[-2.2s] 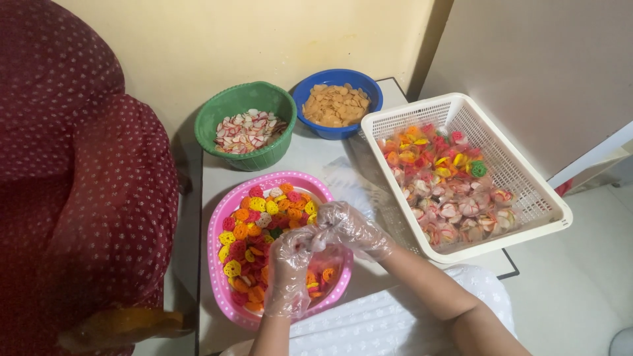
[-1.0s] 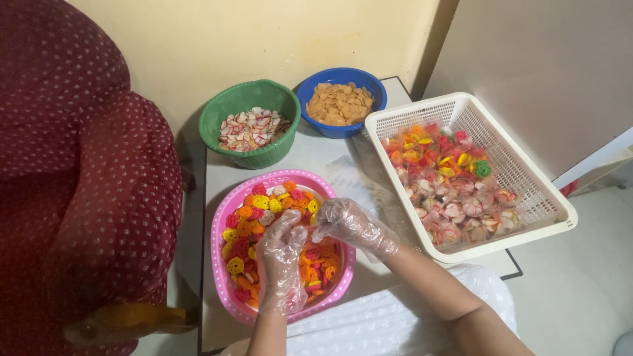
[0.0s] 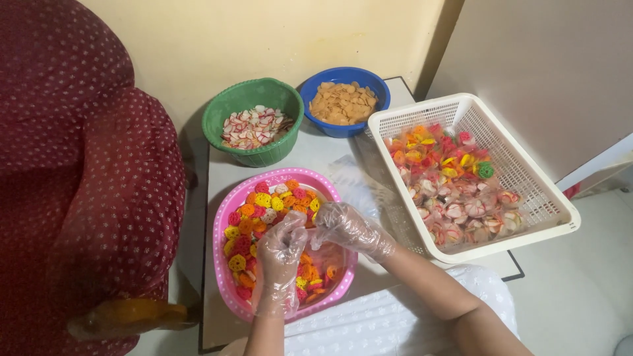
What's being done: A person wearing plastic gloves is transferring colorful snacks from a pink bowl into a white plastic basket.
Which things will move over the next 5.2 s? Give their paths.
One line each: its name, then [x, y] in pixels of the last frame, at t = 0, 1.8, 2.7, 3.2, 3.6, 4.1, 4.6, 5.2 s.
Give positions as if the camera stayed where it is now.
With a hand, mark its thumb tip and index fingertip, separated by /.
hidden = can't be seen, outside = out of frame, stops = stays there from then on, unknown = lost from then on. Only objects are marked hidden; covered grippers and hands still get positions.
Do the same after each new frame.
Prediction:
small clear plastic bag: [316, 243] [301, 225] [280, 223] [291, 227] [301, 244] [301, 245] [298, 240] [285, 237]
red flower-shaped cracker: hidden hidden hidden [311, 220] [300, 239] [301, 241] hidden hidden
left hand: [309, 230]/[305, 221] [299, 229]/[298, 223] [277, 227]/[278, 226] [283, 226]/[281, 228] [313, 242]/[311, 235] [311, 247]/[312, 228] [307, 237]/[306, 223] [287, 238]/[284, 219]
right hand: [314, 231]/[318, 227] [300, 216]/[312, 222] [311, 222]/[322, 224] [301, 228]/[306, 223] [302, 241]/[294, 236] [308, 240]/[311, 232] [304, 227]/[299, 224] [333, 215]/[334, 221]

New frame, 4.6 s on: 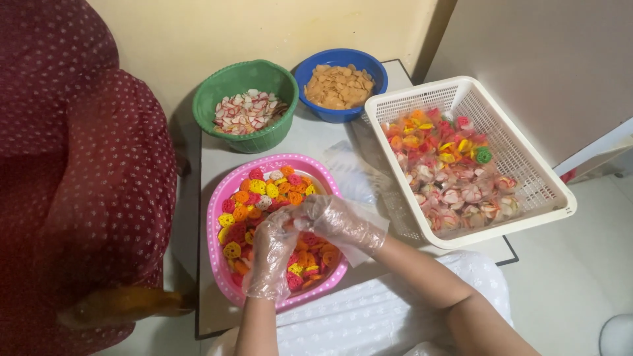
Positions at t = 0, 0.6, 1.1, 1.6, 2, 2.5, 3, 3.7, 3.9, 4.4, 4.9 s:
small clear plastic bag: [296, 230] [283, 227] [290, 227] [294, 227] [274, 222] [278, 221] [290, 222] [299, 231] [301, 232] [299, 219] [291, 226]
orange flower-shaped cracker: hidden hidden [293, 215] [296, 223] [270, 223] hidden hidden hidden hidden hidden hidden
yellow flower-shaped cracker: hidden hidden hidden hidden hidden hidden [305, 198] [304, 213] [304, 218] [303, 229] [285, 226]
left hand: [305, 227]/[304, 213] [285, 229]/[281, 209] [298, 234]/[294, 214] [296, 231]/[292, 212] [278, 228]/[275, 210] [286, 228]/[281, 209] [295, 230]/[290, 209] [304, 233]/[303, 213] [302, 236]/[299, 210] [276, 209]/[294, 215] [272, 209]/[284, 218]
right hand: [303, 217]/[297, 214] [332, 205]/[333, 210] [294, 214]/[298, 207] [300, 207]/[297, 204] [305, 201]/[317, 189] [309, 217]/[317, 212] [306, 200]/[309, 195] [298, 234]/[292, 227] [308, 239]/[303, 234] [298, 218]/[296, 221] [296, 232]/[301, 230]

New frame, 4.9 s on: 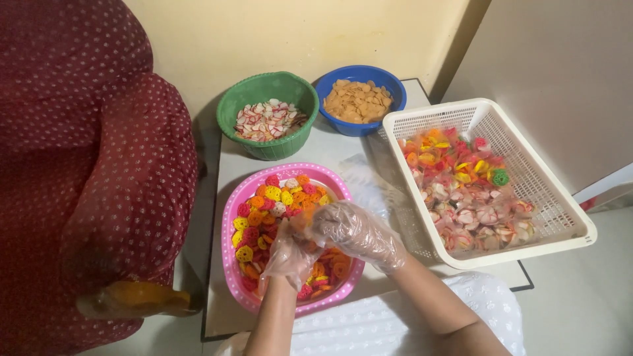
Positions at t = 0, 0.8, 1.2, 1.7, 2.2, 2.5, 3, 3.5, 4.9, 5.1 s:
small clear plastic bag: [306, 230] [271, 223] [275, 221] [275, 222] [287, 219] [290, 221] [286, 227] [278, 220] [282, 220] [293, 224]
orange flower-shaped cracker: hidden hidden [263, 227] [264, 228] [275, 225] [277, 227] hidden hidden hidden hidden
yellow flower-shaped cracker: [298, 231] [271, 225] [276, 223] [277, 224] [287, 223] [294, 225] [290, 229] [285, 233] [287, 237] [294, 240]
green flower-shaped cracker: hidden hidden hidden hidden [307, 202] [300, 210] [285, 226] [278, 223] [282, 225] [291, 228]
left hand: [286, 213]/[298, 223] [254, 215]/[248, 214] [250, 218]/[253, 218] [257, 230]/[254, 222] [267, 225]/[267, 224] [268, 218]/[272, 219] [265, 225]/[280, 212] [255, 217]/[269, 213] [256, 217]/[262, 212] [268, 223]/[271, 215]
right hand: [312, 237]/[317, 234] [298, 209]/[294, 204] [290, 225]/[291, 227] [291, 221]/[296, 231] [305, 202]/[302, 197] [310, 207]/[311, 202] [279, 233]/[297, 223] [272, 212]/[267, 207] [292, 195]/[298, 190] [305, 193]/[296, 183]

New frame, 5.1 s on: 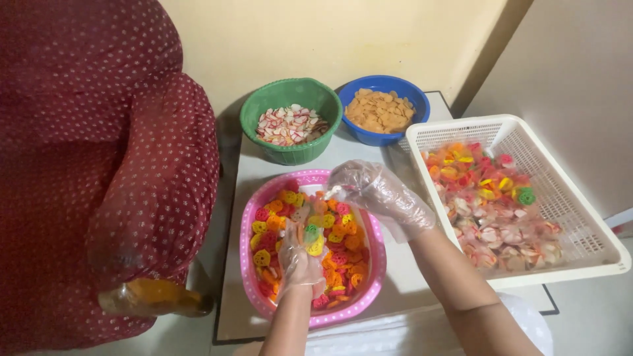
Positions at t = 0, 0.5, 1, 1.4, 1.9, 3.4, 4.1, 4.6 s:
small clear plastic bag: [314, 229] [329, 239] [329, 238] [323, 227] [309, 219] [343, 247] [345, 243] [318, 228]
yellow flower-shaped cracker: [315, 246] [327, 252] [331, 253] [324, 247] [310, 238] [342, 260] [338, 258] [313, 245]
green flower-shaped cracker: [312, 233] [326, 240] [332, 241] [326, 234] [311, 226] [343, 250] hidden hidden
white flower-shaped cracker: [330, 193] [327, 221] [327, 233] [322, 226] [308, 219] hidden hidden hidden
orange flower-shaped cracker: hidden hidden hidden hidden hidden [353, 220] [359, 228] [320, 231]
left hand: [290, 227]/[291, 219] [305, 225]/[317, 223] [316, 227]/[325, 223] [308, 226]/[318, 216] [293, 218]/[301, 209] [332, 237]/[345, 229] [332, 239]/[340, 225] [301, 222]/[304, 210]
right hand: [335, 199]/[326, 189] [346, 213]/[349, 217] [321, 212]/[334, 225] [317, 192]/[326, 202] [324, 200]/[323, 196] [386, 203]/[363, 207] [352, 229]/[350, 218] [345, 222]/[341, 216]

